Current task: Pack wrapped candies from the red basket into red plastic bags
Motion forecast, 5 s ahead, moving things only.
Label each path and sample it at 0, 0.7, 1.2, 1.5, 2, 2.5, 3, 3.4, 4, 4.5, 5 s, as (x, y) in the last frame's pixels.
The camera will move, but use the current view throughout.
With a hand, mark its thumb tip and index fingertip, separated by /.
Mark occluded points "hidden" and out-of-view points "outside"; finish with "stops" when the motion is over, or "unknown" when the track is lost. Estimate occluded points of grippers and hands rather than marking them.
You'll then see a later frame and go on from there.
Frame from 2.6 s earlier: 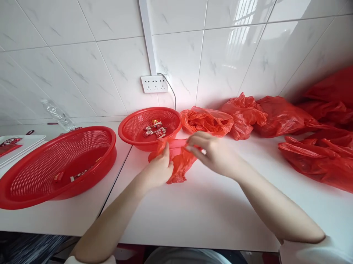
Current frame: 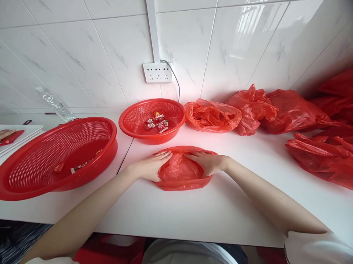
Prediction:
red perforated basket: (152, 120) (151, 116) (155, 114) (163, 114) (164, 115) (159, 114) (164, 110) (172, 112) (167, 110) stops
dark red candy packet: hidden hidden hidden hidden hidden (166, 139) (173, 155) stops
dark red candy packet: hidden hidden hidden hidden hidden hidden (170, 136) (175, 139) (178, 136) (183, 169) (183, 169)
dark red candy packet: hidden hidden hidden hidden hidden hidden (164, 137) (164, 137) (164, 137) (164, 137) (170, 142)
left hand: (162, 180)/(175, 157) (153, 139)/(156, 136) (160, 150)/(161, 149) (161, 152)/(164, 149) (162, 153)/(163, 153) (158, 143)/(163, 141) (160, 146)/(161, 142) (163, 150)/(164, 148) stops
right hand: (203, 179)/(185, 153) (186, 149)/(175, 140) (181, 139)/(176, 139) (169, 151)/(165, 140) (166, 154)/(161, 143) (167, 152)/(163, 147) (176, 139)/(175, 142) (177, 143)/(172, 137) (177, 137)/(179, 133) (177, 145)/(177, 149) (170, 149)/(167, 145)

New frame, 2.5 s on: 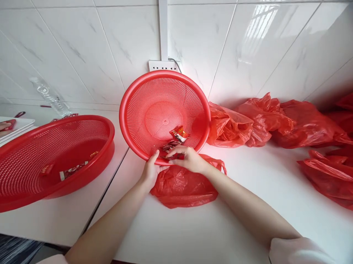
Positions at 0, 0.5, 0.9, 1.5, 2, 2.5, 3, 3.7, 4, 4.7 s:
red perforated basket: (165, 118) (170, 115) (179, 117) (174, 115) (174, 114) (176, 115) (176, 115) (174, 116) (173, 116) (176, 115)
dark red candy packet: (173, 152) (181, 175) (181, 175) (181, 175) (181, 175) (181, 175) (181, 175) hidden hidden hidden
dark red candy packet: hidden (174, 143) (179, 146) (183, 145) (186, 184) stops
dark red candy packet: hidden (169, 148) (169, 148) (169, 148) (169, 148) (174, 152) (178, 144) (182, 177) stops
red and white candy packet: (168, 133) (168, 133) (168, 133) (168, 133) (168, 133) (168, 133) (168, 133) (168, 133) (168, 133) (177, 155)
left hand: (160, 150)/(165, 148) (163, 153)/(164, 149) (165, 159)/(167, 156) (162, 156)/(164, 153) (163, 156)/(165, 152) (164, 157)/(167, 153) (163, 157)/(166, 153) (163, 157)/(166, 151) (162, 156)/(164, 153) (163, 157)/(164, 156)
right hand: (170, 162)/(166, 156) (181, 148)/(180, 151) (180, 150)/(176, 143) (183, 146)/(184, 140) (182, 156)/(181, 159) (173, 158)/(170, 152) (183, 144)/(181, 145) (176, 175)/(170, 153) (173, 163)/(171, 148) (182, 152)/(176, 153)

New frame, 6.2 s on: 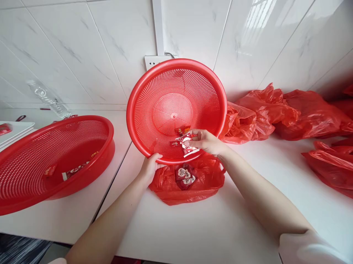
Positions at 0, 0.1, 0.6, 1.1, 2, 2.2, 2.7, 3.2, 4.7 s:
red and yellow snack packet: (184, 131) (184, 131) (184, 131) (184, 131) (186, 134) (186, 136) (185, 137) (187, 136) (185, 140)
red and white candy packet: (189, 145) (191, 150) (204, 180) stops
small red wrapped candy: (174, 144) (174, 144) (174, 144) (179, 148) (174, 179) stops
right hand: (185, 145)/(181, 139) (189, 149)/(183, 145) (186, 148)/(181, 148) (180, 151)/(175, 150) (186, 139)/(191, 130) (183, 142)/(186, 138) (183, 134)/(180, 134) (180, 142)/(181, 138) (181, 136)/(178, 140)

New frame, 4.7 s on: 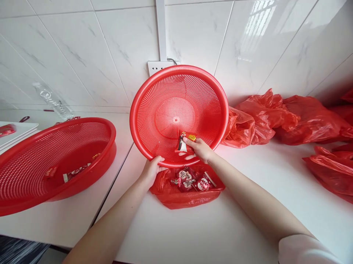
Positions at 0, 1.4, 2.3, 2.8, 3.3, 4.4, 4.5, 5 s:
red perforated basket: (179, 117) (178, 116) (179, 116) (178, 116) (165, 117) (239, 36) (249, 33) (231, 37)
red perforated basket: (55, 163) (55, 163) (55, 163) (55, 163) (55, 163) (35, 171) (40, 168) (158, 128)
red and yellow snack packet: (186, 142) (189, 133) (191, 135) (186, 143) (186, 183) stops
left hand: (165, 158)/(166, 157) (165, 158)/(166, 157) (166, 158)/(167, 155) (166, 158)/(167, 156) (159, 153)/(158, 154) (103, 160)/(102, 154) (104, 159)/(106, 151) (141, 145)/(149, 137)
right hand: (182, 139)/(180, 142) (187, 136)/(184, 139) (187, 139)/(184, 139) (181, 150)/(179, 148) (198, 172)/(197, 167) (252, 110)/(271, 96) (258, 110)/(281, 94) (251, 115)/(270, 101)

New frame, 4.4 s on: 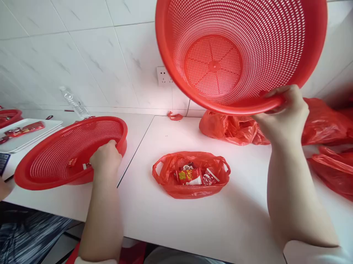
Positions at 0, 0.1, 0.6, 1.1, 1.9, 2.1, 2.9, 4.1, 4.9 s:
red plastic bag: (191, 175) (191, 175) (191, 175) (191, 175) (191, 175) (191, 175) (198, 149) (191, 153) (190, 148)
red perforated basket: (232, 48) (240, 45) (224, 50) (49, 192) (57, 150) stops
red perforated basket: (73, 152) (77, 150) (165, 123) (169, 122) stops
left hand: (117, 151)/(116, 146) (118, 150)/(120, 144) (149, 140)/(156, 133) unknown
right hand: (247, 109)/(264, 96) (253, 108)/(272, 95) (246, 113)/(262, 101) (139, 182)/(138, 163) (112, 177)/(103, 158) (172, 173)/(162, 167) (261, 103)/(264, 91) (204, 122)/(202, 122) (199, 119)/(188, 113)

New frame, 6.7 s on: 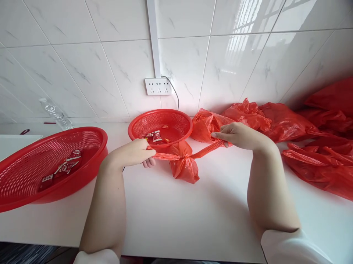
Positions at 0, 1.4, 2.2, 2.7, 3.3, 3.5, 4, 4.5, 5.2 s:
red plastic bag: hidden hidden hidden hidden (198, 125) (185, 135) (174, 132) (180, 130) (192, 173)

